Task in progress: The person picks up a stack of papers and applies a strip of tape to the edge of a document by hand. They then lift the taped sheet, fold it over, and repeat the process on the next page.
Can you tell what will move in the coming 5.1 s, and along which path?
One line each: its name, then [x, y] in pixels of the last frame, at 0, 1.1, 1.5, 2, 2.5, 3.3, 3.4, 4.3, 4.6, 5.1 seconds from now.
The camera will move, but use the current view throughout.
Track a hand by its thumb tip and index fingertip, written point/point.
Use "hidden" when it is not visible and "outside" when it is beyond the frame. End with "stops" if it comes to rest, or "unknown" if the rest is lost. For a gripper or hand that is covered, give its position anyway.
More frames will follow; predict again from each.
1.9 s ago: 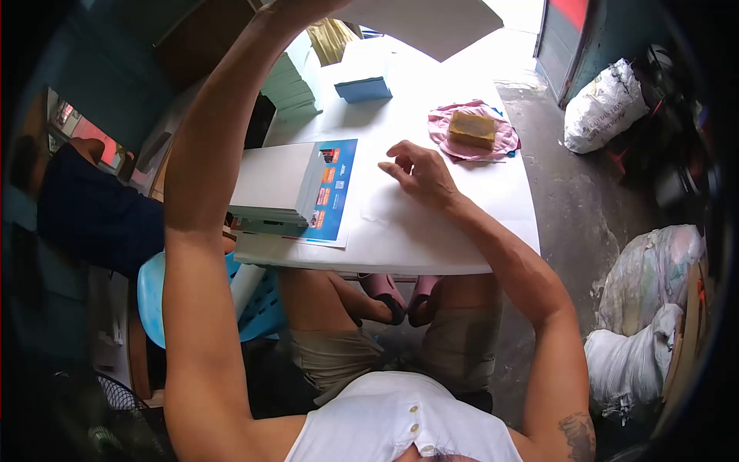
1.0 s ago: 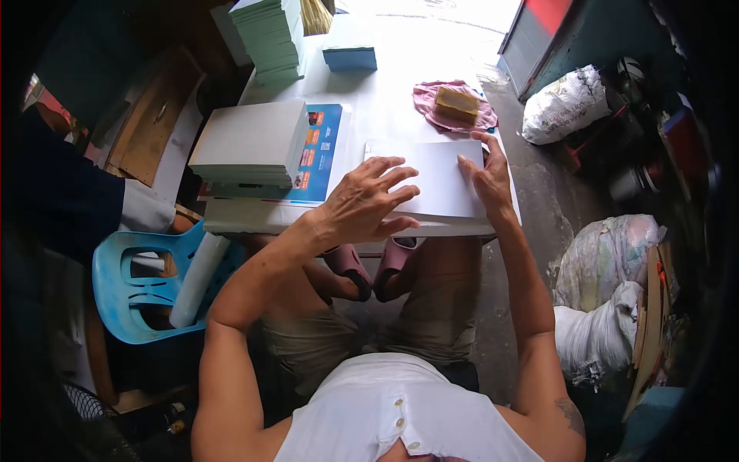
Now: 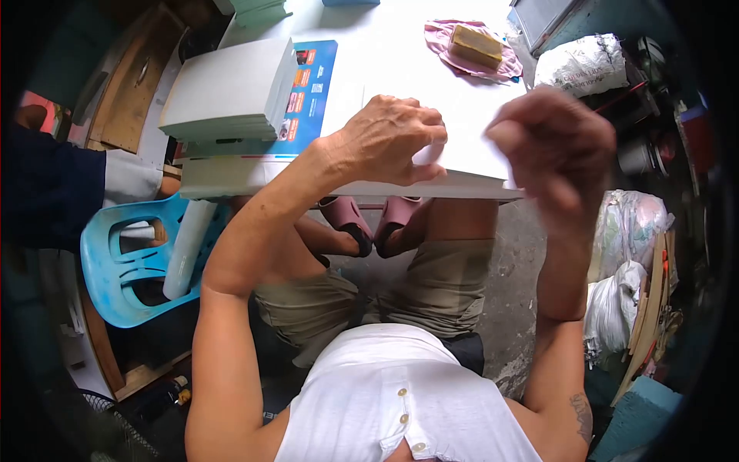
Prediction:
white paper pad with grey cardboard back: [448, 136] [438, 107] [425, 110] [432, 126] [401, 140] [397, 110] [398, 111] [403, 125] stops
strip of brown paper tape: hidden [400, 152] [377, 199] [340, 273] [388, 273] [458, 204] [464, 184] [489, 85] [484, 38] [490, 46]
left hand: [437, 166]/[429, 146] [431, 131]/[428, 117] [419, 101]/[419, 94] [422, 104]/[419, 81] [371, 150]/[360, 113] [381, 196]/[358, 146] [386, 192]/[358, 140] [476, 90]/[462, 83] [473, 20]/[462, 22] [494, 68]/[498, 36]
right hand: [486, 147]/[490, 128] [410, 182]/[415, 161] [401, 157]/[399, 142] [388, 240]/[377, 230] [414, 221]/[416, 205] [482, 162]/[474, 131] [498, 157]/[491, 122] [519, 92]/[515, 98] [510, 50]/[511, 60] [507, 57]/[506, 65]

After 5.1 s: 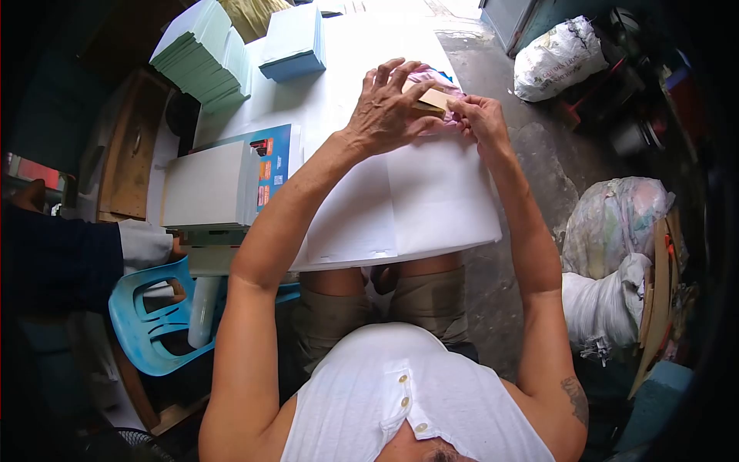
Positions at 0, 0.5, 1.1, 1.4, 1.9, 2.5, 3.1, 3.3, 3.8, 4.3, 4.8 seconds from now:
strip of brown paper tape: [430, 97] [423, 95] [450, 110] [475, 116] [437, 78] [413, 86] [419, 94] [426, 96] [476, 128] [492, 149] [375, 318]
left hand: [435, 123]/[434, 86] [444, 144]/[433, 94] [444, 140]/[433, 91] [458, 135]/[454, 91] [451, 78]/[435, 67] [412, 66]/[380, 59] [443, 156]/[449, 88] [441, 154]/[445, 84] [437, 132]/[430, 65] [385, 87]/[390, 59] [318, 244]/[346, 198]
right hand: [452, 101]/[452, 110] [451, 101]/[450, 110] [491, 126]/[491, 134] [518, 134]/[519, 138] [487, 111]/[498, 90] [452, 107]/[451, 111] [452, 107]/[452, 115] [453, 112]/[456, 119] [505, 149]/[509, 157] [529, 187]/[534, 188] [431, 309]/[439, 302]

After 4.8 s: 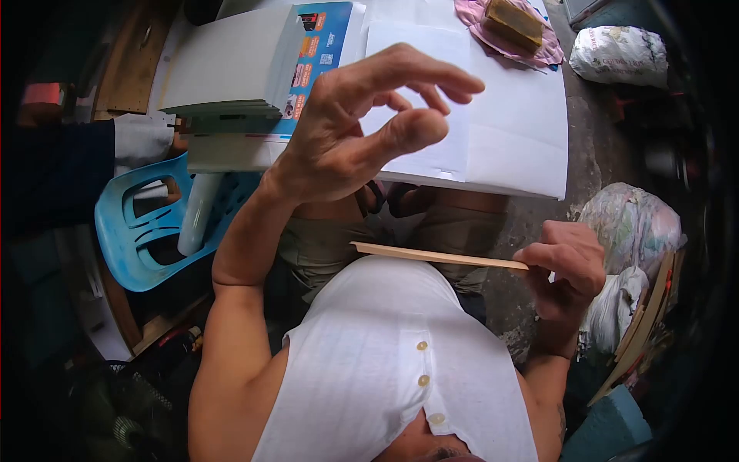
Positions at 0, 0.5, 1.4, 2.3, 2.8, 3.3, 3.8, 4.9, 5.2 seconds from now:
strip of brown paper tape: [441, 256] [399, 186] [402, 183] [407, 180] [406, 180] [404, 178] [403, 176] [406, 176] [400, 168]
left hand: [438, 137]/[473, 87] [348, 177]/[350, 177] [348, 168]/[348, 175] [352, 169]/[347, 178] [350, 170]/[345, 179] [355, 171]/[350, 178] [356, 170]/[348, 179] [355, 165]/[345, 169] [338, 163]/[315, 151]
right hand: [511, 260]/[526, 255] [460, 201]/[467, 205] [460, 193]/[465, 196] [464, 186]/[466, 195] [463, 184]/[466, 196] [467, 180]/[472, 195] [466, 181]/[472, 195] [465, 180]/[473, 197] [491, 173]/[504, 182]

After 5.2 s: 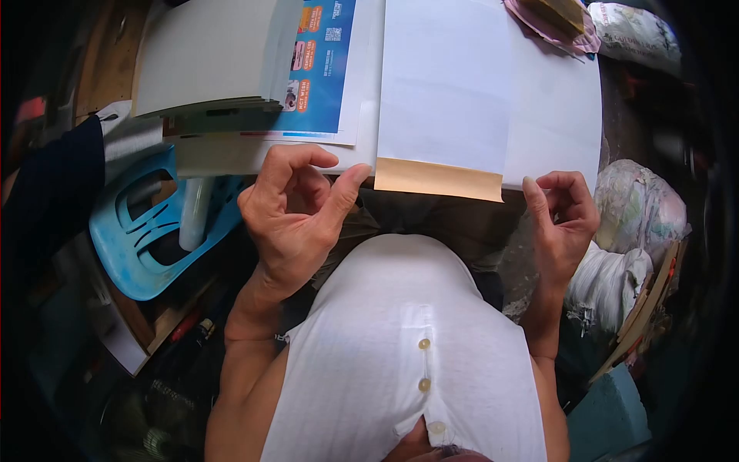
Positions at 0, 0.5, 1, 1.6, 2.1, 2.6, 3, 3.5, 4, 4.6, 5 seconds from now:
white paper pad with grey cardboard back: [445, 76] [445, 76] [445, 76] [445, 76] [452, 98] [489, 166] [525, 152] [467, 125] [452, 86] stops
strip of brown paper tape: [439, 180] [431, 181] [439, 190] [440, 183] [455, 190] [550, 209] [641, 158] [476, 147] [447, 185] stops
left hand: [362, 172]/[333, 159] [420, 186]/[431, 87] [453, 183]/[486, 108] [402, 153]/[430, 61] [462, 55]/outside [541, 168]/[591, 105] unknown
right hand: [530, 178]/[542, 188] [461, 174]/[493, 153] [473, 175]/[496, 157] [524, 195]/[548, 172] [484, 223]/[487, 187] [519, 231]/[565, 207] [627, 208]/[690, 190] [533, 146]/[564, 150] [485, 177]/[502, 179] [482, 177]/[510, 156] [465, 177]/[504, 155]

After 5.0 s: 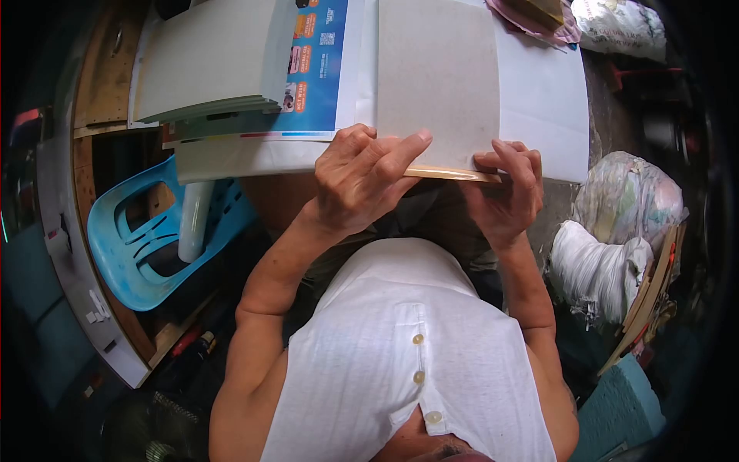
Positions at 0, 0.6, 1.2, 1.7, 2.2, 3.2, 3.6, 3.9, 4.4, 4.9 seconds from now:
left hand: [421, 170]/[427, 138] [393, 168]/[404, 119] [423, 166]/[416, 93] [392, 172]/[405, 131] [384, 154]/[381, 147] [382, 155]/[375, 149] [384, 155]/[380, 147] [381, 154]/[374, 148] [373, 125]/[378, 109] [433, 158]/[425, 148]
right hand: [458, 168]/[494, 141] [475, 171]/[515, 124] [461, 171]/[519, 97] [505, 175]/[512, 144] [499, 161]/[508, 161] [495, 159]/[507, 157] [497, 160]/[504, 155] [495, 161]/[503, 155] [513, 138]/[509, 123] [478, 161]/[479, 157]

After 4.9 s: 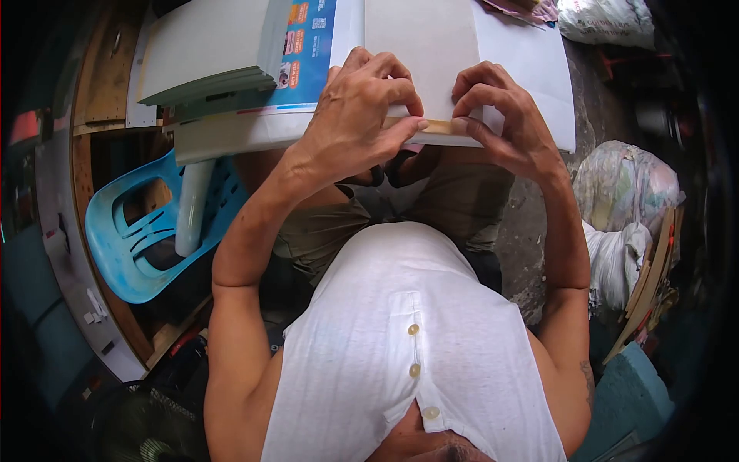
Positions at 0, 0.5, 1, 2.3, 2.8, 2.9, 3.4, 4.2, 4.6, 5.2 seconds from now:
white paper pad with grey cardboard back: [423, 53] [423, 53] [423, 53] [421, 64] [423, 62] [422, 58] [420, 59] [407, 75] [408, 84] [412, 89]
strip of brown paper tape: [430, 127] [428, 125] [426, 125] [430, 132] [432, 131] [422, 128] [424, 127] [414, 142] [428, 159] [417, 172]
left hand: [419, 123]/[410, 114] [416, 122]/[408, 114] [408, 110]/[412, 88] [411, 161]/[420, 151] [433, 145]/[451, 137] [453, 152]/[472, 140] [340, 134]/[345, 130] [388, 141]/[362, 103] [421, 171]/[418, 149] [368, 167]/[362, 152]
right hand: [463, 126]/[464, 122] [463, 123]/[464, 114] [466, 106]/[466, 88] [470, 126]/[472, 104] [483, 137]/[492, 115] [480, 138]/[486, 118] [481, 138]/[488, 132] [484, 141]/[497, 119] [464, 197]/[476, 147] [493, 160]/[494, 161]

